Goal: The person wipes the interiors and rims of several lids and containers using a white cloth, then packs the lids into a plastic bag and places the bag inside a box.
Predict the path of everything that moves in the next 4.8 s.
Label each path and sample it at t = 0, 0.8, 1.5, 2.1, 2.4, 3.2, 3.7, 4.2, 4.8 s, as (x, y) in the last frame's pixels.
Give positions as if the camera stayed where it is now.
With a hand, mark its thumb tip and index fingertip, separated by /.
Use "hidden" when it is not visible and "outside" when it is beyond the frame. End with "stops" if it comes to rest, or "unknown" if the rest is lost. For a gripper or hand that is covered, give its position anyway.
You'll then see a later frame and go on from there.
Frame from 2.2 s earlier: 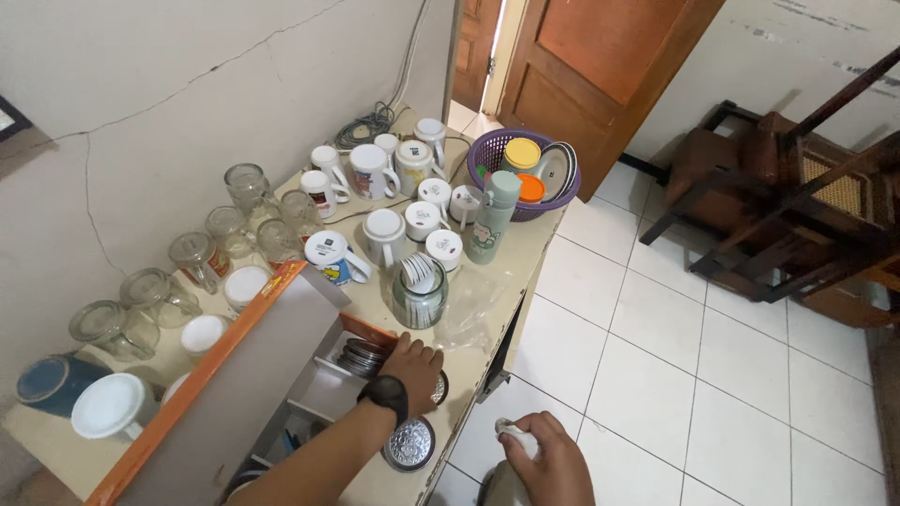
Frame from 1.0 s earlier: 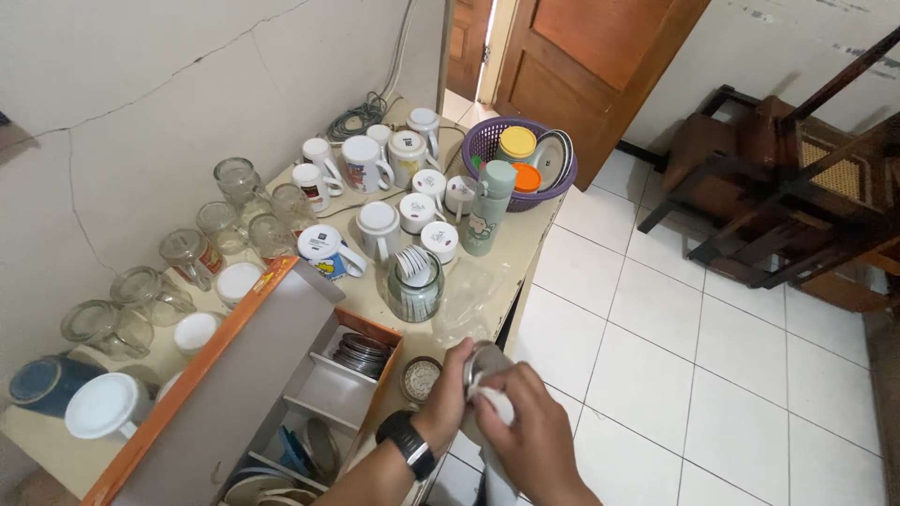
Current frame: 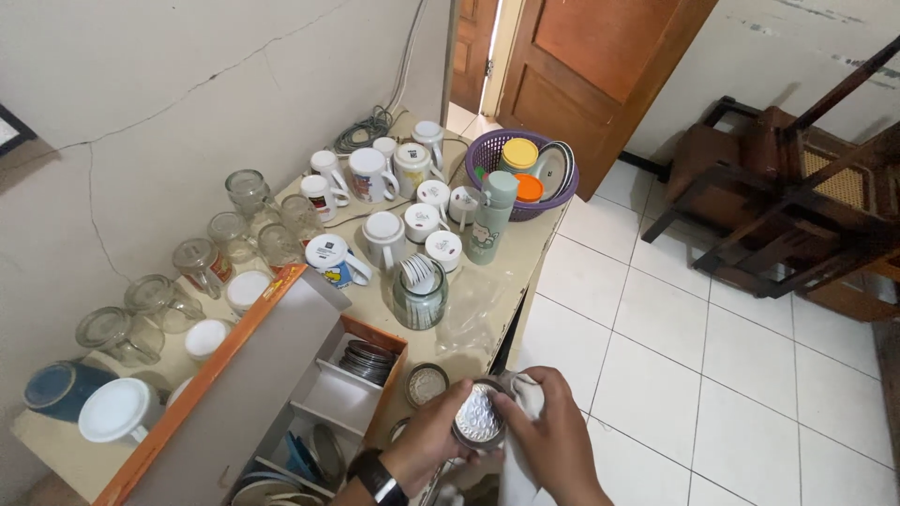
white cloth: (520, 429) (518, 446) (514, 454) (508, 455) (508, 454) (499, 428) (499, 419) (511, 429) (480, 438)
round metal lid: (480, 415) (443, 410) (406, 439) (406, 439) (406, 439) (406, 439) (406, 439) hidden hidden
round metal lid: (426, 384) (426, 384) (426, 384) (432, 383) (449, 374) (476, 392) (475, 395) (476, 404) (457, 406)
left hand: (462, 383)/(492, 393) (437, 396)/(439, 391) (429, 411)/(429, 388) (434, 410)/(426, 363) (461, 398)/(450, 346) (456, 364)/(504, 383) (457, 367)/(475, 381) (459, 386)/(482, 391) (443, 396)/(440, 401)
right hand: (498, 396)/(524, 376) (510, 407)/(519, 400) (508, 425)/(520, 422) (503, 428)/(514, 424) (505, 420)/(513, 416) (486, 418)/(494, 400) (470, 422)/(492, 387) (504, 404)/(512, 389) (478, 448)/(474, 423)

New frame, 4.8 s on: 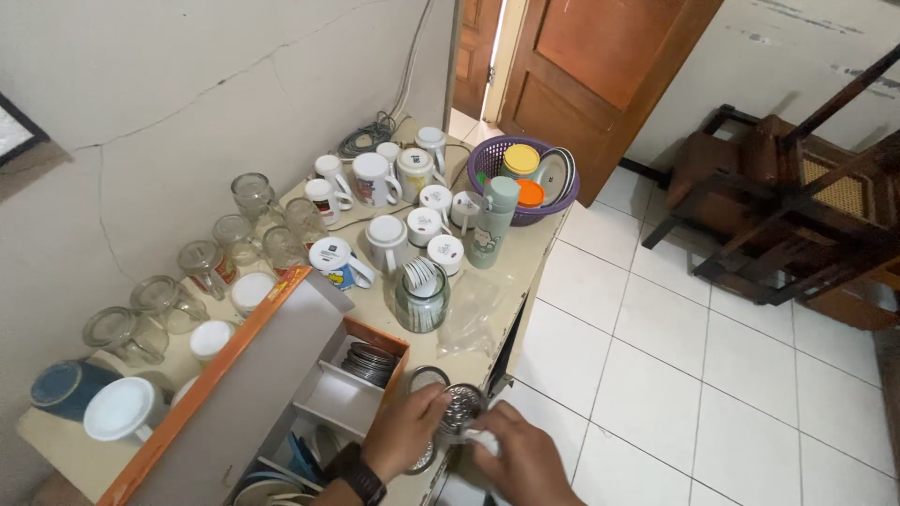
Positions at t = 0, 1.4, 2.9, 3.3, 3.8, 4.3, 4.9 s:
white cloth: (482, 441) (507, 458) (476, 422) (489, 421) (502, 426) (482, 423) (506, 451)
round metal lid: (461, 408) (410, 441) (410, 441) (410, 441) (410, 441) (410, 441) hidden
round metal lid: (427, 382) (434, 388) (469, 383) (475, 397) (476, 401) (455, 393) (414, 446)
left hand: (446, 399)/(443, 404) (431, 407)/(429, 362) (440, 365)/(493, 377) (465, 372)/(486, 382) (452, 387)/(477, 389) (435, 388)/(446, 388) (420, 431)/(424, 418)
right hand: (480, 452)/(477, 427) (505, 433)/(512, 430) (457, 435)/(463, 415) (470, 423)/(492, 382) (492, 407)/(499, 384) (474, 425)/(478, 408) (500, 440)/(507, 431)

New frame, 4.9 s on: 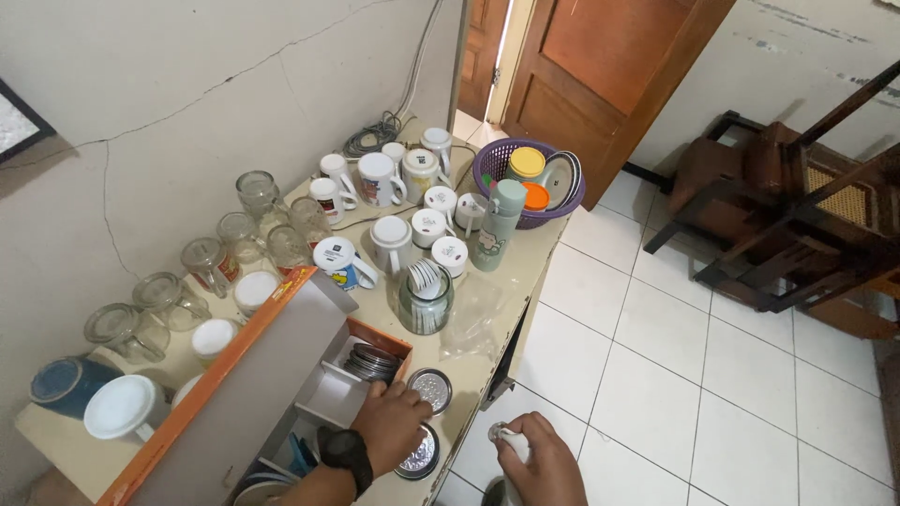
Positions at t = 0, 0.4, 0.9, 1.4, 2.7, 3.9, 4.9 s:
white cloth: (508, 457) (506, 453) (516, 458) (511, 461) (518, 444) (533, 448) (522, 457)
round metal lid: (429, 389) (429, 389) (438, 390) (444, 385) (486, 391) (419, 443) (415, 444)
left hand: (421, 434)/(426, 421) (420, 489)/(430, 416) (432, 415)/(431, 369) (445, 415)/(439, 358) (467, 371)/(492, 376) (416, 419)/(423, 417) (438, 416)/(438, 361)
right hand: (502, 445)/(509, 436) (507, 439)/(513, 435) (514, 437)/(524, 441) (517, 435)/(522, 435) (510, 414)/(521, 401) (527, 431)/(536, 423) (520, 437)/(524, 436)

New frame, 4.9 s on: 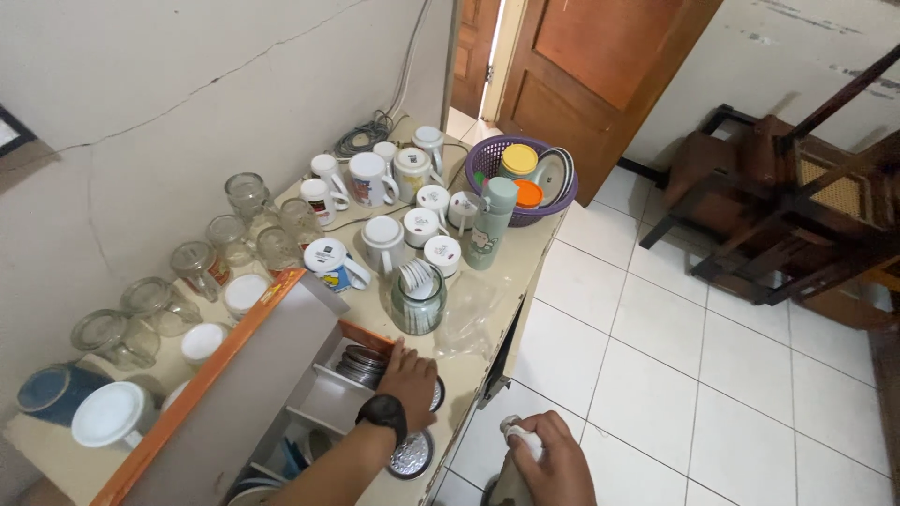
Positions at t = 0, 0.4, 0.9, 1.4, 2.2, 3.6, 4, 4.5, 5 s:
white cloth: (516, 457) (506, 462) (504, 464) (507, 445) (530, 445) (501, 461) (494, 458) (501, 446) (462, 420)
round metal lid: (427, 392) (431, 389) (430, 389) (478, 409) (488, 408) (408, 449) stops
round metal lid: hidden hidden hidden (424, 394) (424, 394) (424, 394) (429, 392) (457, 376) (465, 390)
left hand: (431, 417)/(431, 361) (431, 416)/(423, 369) (436, 417)/(423, 368) (453, 382)/(496, 395) (462, 379)/(491, 391) (406, 439)/(406, 422) (432, 419)/(421, 374) (469, 396)/(459, 356) (439, 385)/(481, 391)
right hand: (514, 437)/(518, 435) (513, 436)/(522, 436) (510, 439)/(514, 431) (504, 406)/(510, 392) (519, 407)/(535, 393) (504, 436)/(506, 422) (505, 439)/(509, 431) (511, 421)/(517, 409) (456, 420)/(463, 402)

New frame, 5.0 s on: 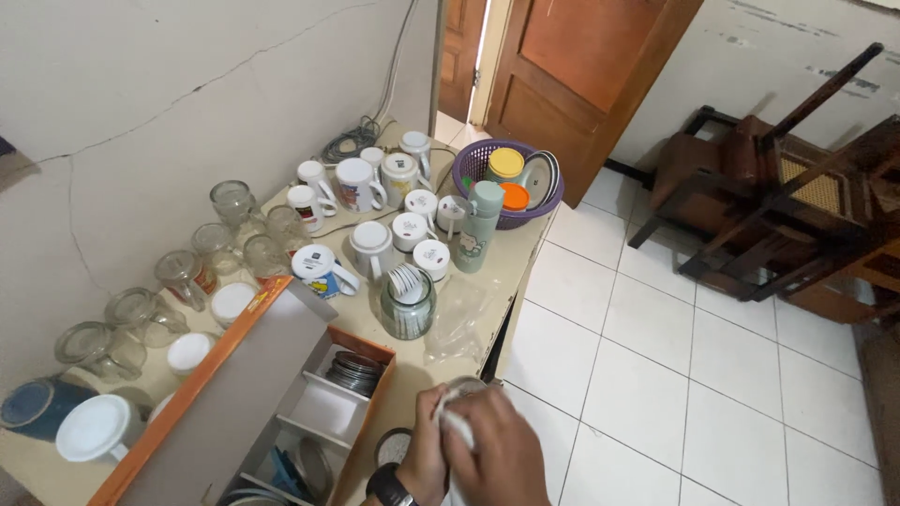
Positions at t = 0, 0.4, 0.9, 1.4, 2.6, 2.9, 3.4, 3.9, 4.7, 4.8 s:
white cloth: (456, 429) (502, 451) (479, 442) (523, 443) (437, 353) (430, 395) (421, 391) (459, 389) (433, 389) (432, 391)
round metal lid: (458, 398) (464, 420) (465, 450) (396, 461) hidden hidden hidden hidden hidden hidden
stack of metal lids: hidden hidden hidden hidden hidden hidden (387, 471) (421, 431) (478, 412) (485, 411)
left hand: (432, 394)/(475, 398) (467, 386)/(467, 385) (460, 419)/(472, 413) (394, 454)/(400, 425) (414, 456)/(413, 444) (404, 467)/(408, 454) (399, 466)/(383, 432) (441, 452)/(407, 385) (445, 456)/(407, 408) (448, 446)/(425, 410)
right hand: (449, 429)/(456, 410) (499, 431)/(505, 412) (470, 445)/(472, 417) (537, 398)/(529, 397) (483, 329)/(489, 293) (425, 415)/(428, 381) (419, 448)/(404, 389) (413, 435)/(406, 410) (492, 401)/(468, 384) (496, 397)/(469, 385)

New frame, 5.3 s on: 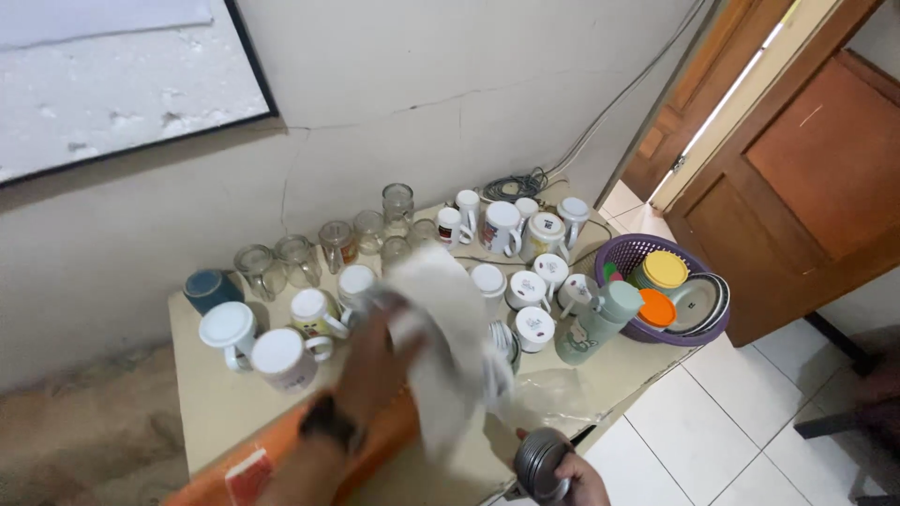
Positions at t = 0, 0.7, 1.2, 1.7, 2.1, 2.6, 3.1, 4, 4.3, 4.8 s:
white cloth: (439, 337) (376, 264) stops
stack of metal lids: (543, 464) (554, 465) (536, 469) (463, 487) (427, 477) (430, 457) (443, 469) outside outside outside
long orange cardboard box: (302, 453) (361, 400) (343, 415) (277, 429) (260, 424) (265, 413) (283, 422) (318, 431) (309, 451) (309, 451)
clear plastic bag: (548, 399) (539, 414) (508, 430) (422, 448) (384, 440) (383, 426) (391, 423) (449, 453) (445, 467) (446, 482)
left hand: (420, 338)/(406, 309) (373, 413)/(381, 385) (345, 430)/(375, 366) (309, 390)/(327, 374) (283, 384)/(310, 356) (340, 482)/(358, 399) (370, 420)/(380, 423) (393, 489)/(388, 483) (443, 487)/(446, 474) (427, 473)/(433, 469)
right hand: (564, 464)/(539, 428) (571, 448)/(568, 436) (551, 456)/(542, 446) (478, 467)/(464, 451) (441, 460)/(429, 435) (445, 435)/(434, 429) (452, 462)/(454, 428) (514, 498)/(510, 474) outside/(495, 486) outside/(501, 480)

